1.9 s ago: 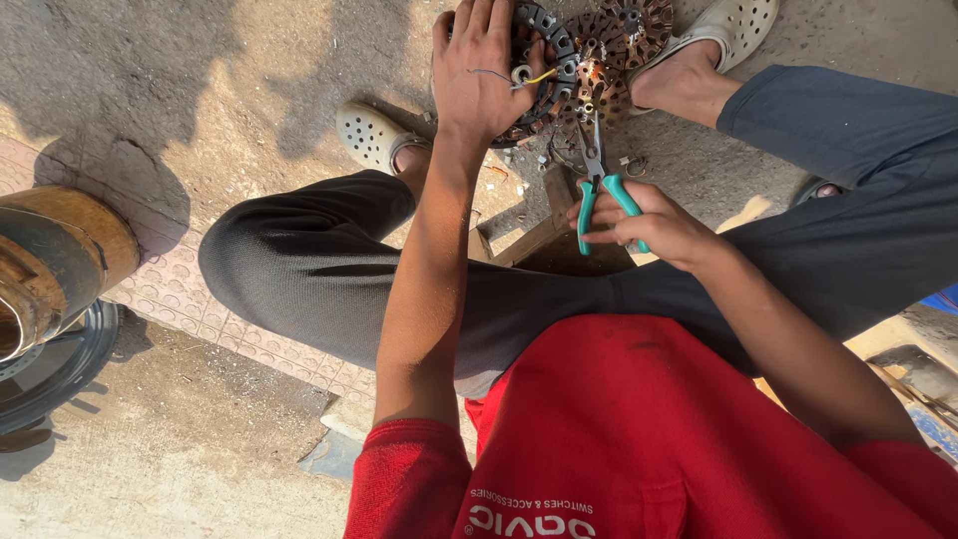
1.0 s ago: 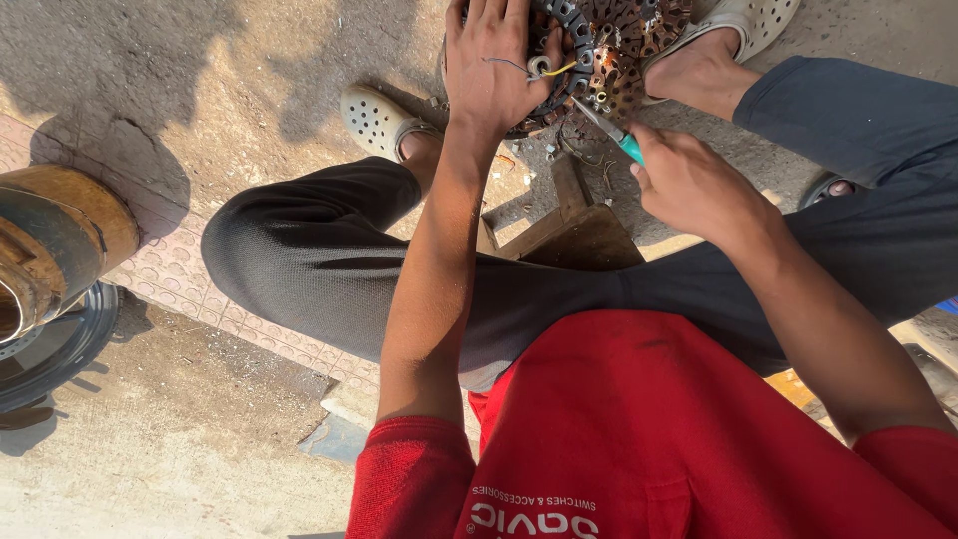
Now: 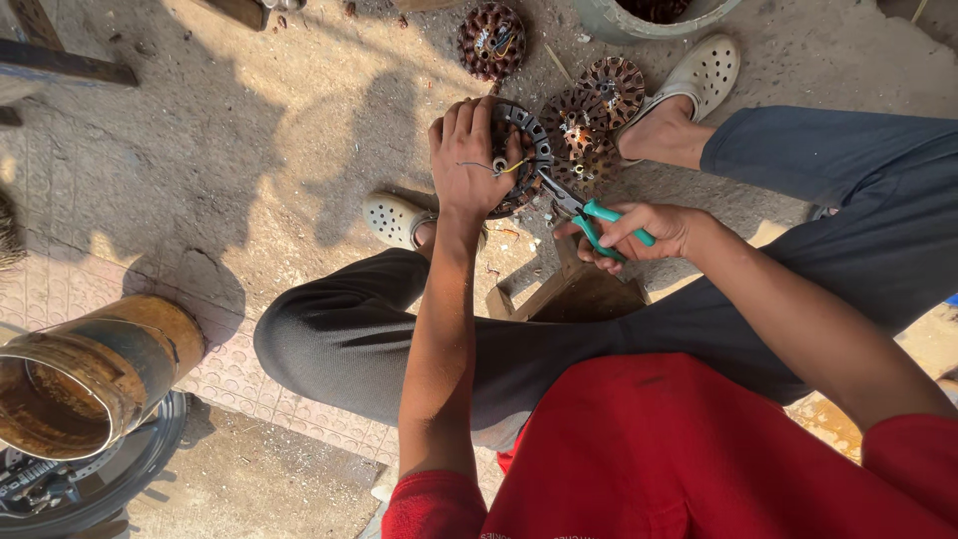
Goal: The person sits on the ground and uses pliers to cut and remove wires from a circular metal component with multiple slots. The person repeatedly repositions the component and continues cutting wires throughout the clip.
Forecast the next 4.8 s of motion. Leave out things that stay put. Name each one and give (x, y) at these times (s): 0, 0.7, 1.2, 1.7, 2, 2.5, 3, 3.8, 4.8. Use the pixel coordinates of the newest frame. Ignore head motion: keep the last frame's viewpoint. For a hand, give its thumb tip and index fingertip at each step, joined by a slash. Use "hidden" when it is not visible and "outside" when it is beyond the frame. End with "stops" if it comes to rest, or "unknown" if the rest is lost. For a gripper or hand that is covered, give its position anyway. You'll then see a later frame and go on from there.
teal-handled needle-nose pliers: (582, 213) (590, 184) (587, 216) (593, 236) (644, 171) (630, 131) (584, 210) (601, 261) (607, 151)
right hand: (598, 241)/(556, 234) (609, 184)/(598, 154) (585, 226)/(570, 245) (591, 244)/(595, 241) (630, 200)/(615, 184) (617, 164)/(596, 143) (589, 229)/(564, 234) (611, 277)/(601, 283) (612, 164)/(612, 181)

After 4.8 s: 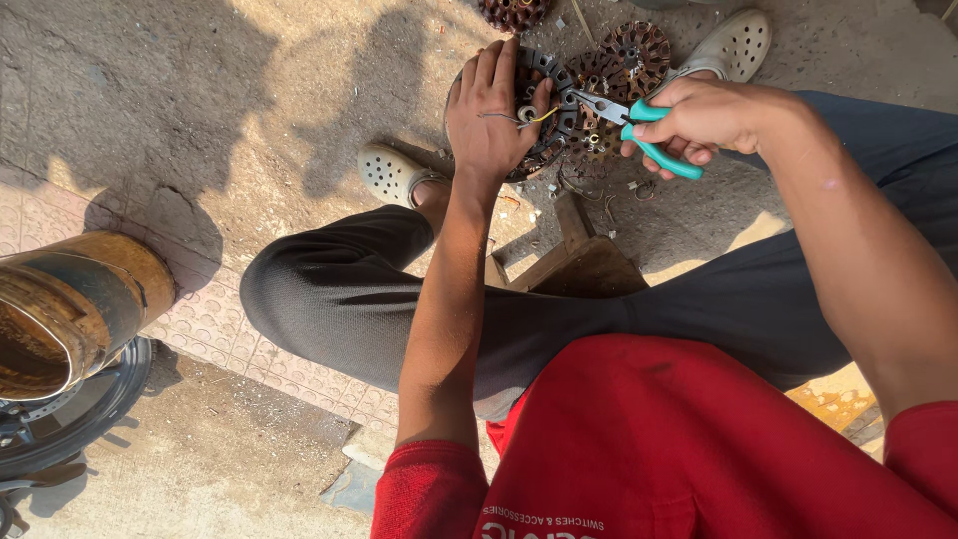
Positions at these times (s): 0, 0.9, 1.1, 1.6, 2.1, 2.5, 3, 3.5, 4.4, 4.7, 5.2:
teal-handled needle-nose pliers: (629, 120) (624, 138) (624, 135) (627, 158) (624, 131) (634, 115) (663, 186) (630, 128) (660, 176) (660, 151) (636, 176)
left hand: (546, 83)/(508, 38) (546, 80)/(508, 35) (546, 79)/(510, 33) (545, 79)/(509, 34) (544, 78)/(510, 32) (546, 78)/(510, 32) (548, 77)/(512, 32) (543, 79)/(509, 33) (542, 114)/(512, 95) (521, 96)/(501, 81) (525, 124)/(526, 69)
right hand: (633, 133)/(628, 152) (625, 149)/(618, 171) (623, 146)/(617, 169) (634, 172)/(621, 188) (630, 146)/(633, 161) (640, 131)/(640, 146) (675, 203)/(699, 214) (633, 140)/(637, 153) (666, 194)/(657, 202) (663, 170)/(651, 175) (642, 194)/(629, 200)

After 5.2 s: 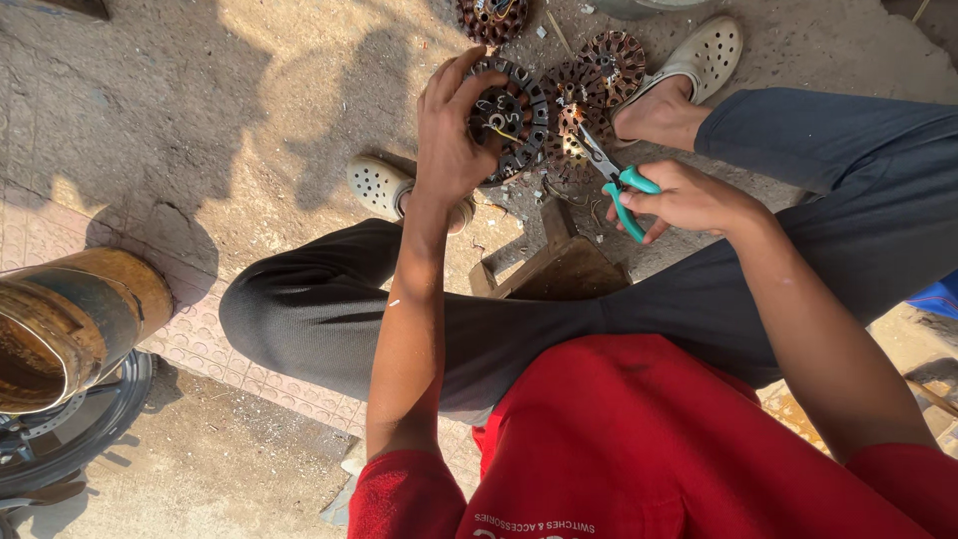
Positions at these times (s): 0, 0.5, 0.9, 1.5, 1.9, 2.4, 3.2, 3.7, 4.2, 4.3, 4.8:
teal-handled needle-nose pliers: (615, 180) (594, 172) (612, 177) (590, 174) (596, 162) (612, 142) (604, 128) (604, 130) (605, 132) (600, 132) (608, 135)
left hand: (503, 132)/(501, 79) (524, 99)/(484, 43) (525, 96)/(490, 44) (525, 97)/(489, 43) (526, 96)/(490, 43) (525, 95)/(490, 42) (529, 94)/(493, 43) (530, 93)/(492, 43) (528, 97)/(499, 62) (529, 100)/(502, 67) (524, 112)/(491, 68)
right hand: (621, 198)/(610, 204) (601, 187)/(596, 199) (616, 191)/(603, 200) (599, 189)/(593, 196) (598, 170)/(588, 170) (620, 153)/(604, 118) (607, 143)/(628, 136) (609, 148)/(612, 120) (612, 151)/(617, 126) (608, 152)/(613, 123) (604, 146)/(602, 127)

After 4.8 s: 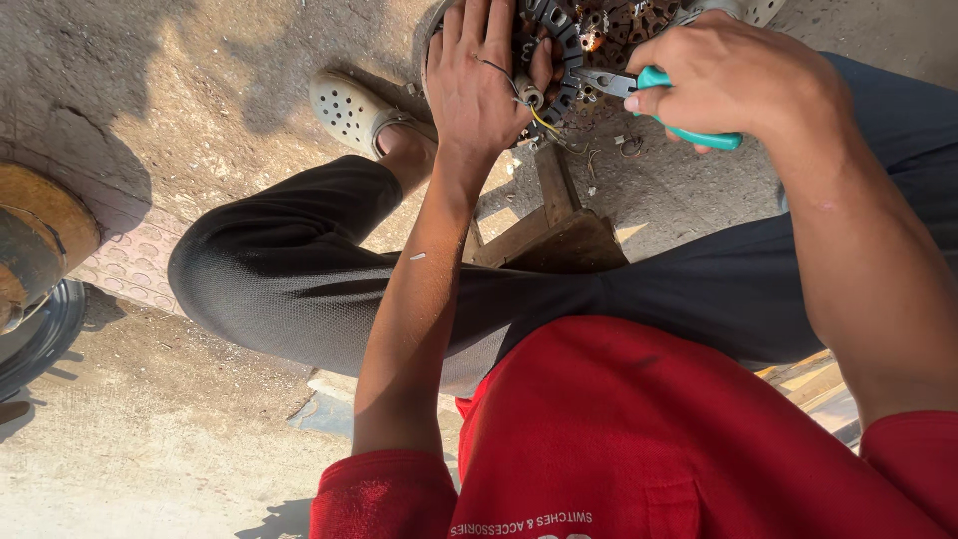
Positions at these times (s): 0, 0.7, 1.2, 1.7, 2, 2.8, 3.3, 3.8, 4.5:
teal-handled needle-nose pliers: (636, 90) (635, 89) (605, 118) (629, 90) (640, 166) (658, 103) (639, 111) (591, 123) (596, 192)
round slotted metal stator with yellow wire: (513, 69) (502, 54) (500, 52) (503, 52) (506, 54) (499, 46) (494, 37) (495, 31) (496, 27)
left hand: (540, 45)/outside (530, 33)/outside (530, 27)/outside (534, 25)/outside (536, 26)/outside (531, 58)/(507, 33) (505, 35)/(503, 15) (506, 64)/outside (479, 88)/outside
right hand: (631, 105)/(629, 77) (629, 94)/(619, 87) (604, 131)/(598, 109) (629, 97)/(619, 81) (642, 183)/(640, 169) (647, 116)/(640, 91) (638, 130)/(628, 96) (592, 136)/(580, 115) (597, 206)/(588, 191)

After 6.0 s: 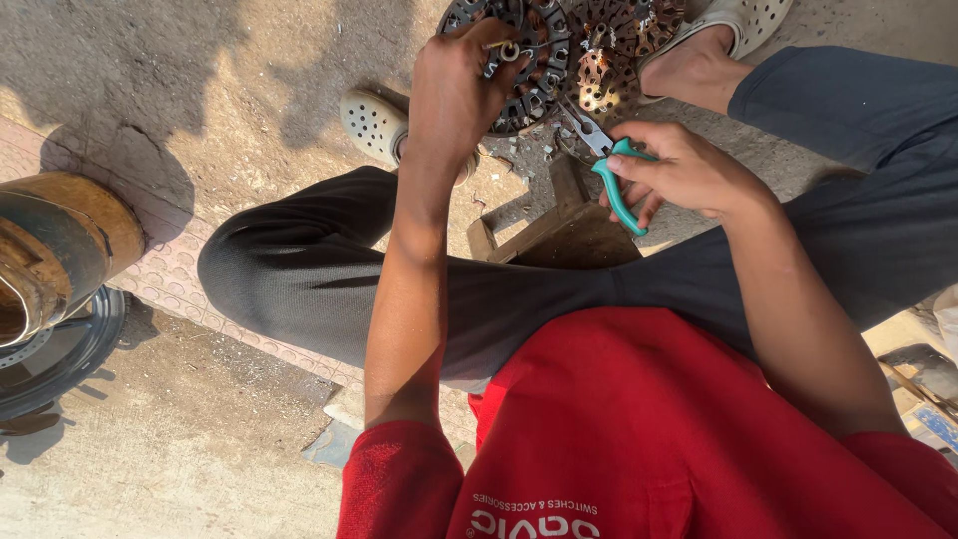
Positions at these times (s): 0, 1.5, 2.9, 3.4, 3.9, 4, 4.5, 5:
teal-handled needle-nose pliers: (608, 151) (598, 150) (614, 157) (598, 157) (594, 157) (594, 155) (600, 155) (614, 209)
round slotted metal stator with yellow wire: (503, 52) (510, 59) hidden hidden (517, 79) stops
right hand: (613, 164)/(600, 155) (596, 157)/(592, 143) (621, 172)/(618, 149) (601, 156)/(592, 165) (599, 160)/(588, 162) (599, 159)/(588, 162) (601, 153)/(593, 164) (616, 220)/(613, 200)

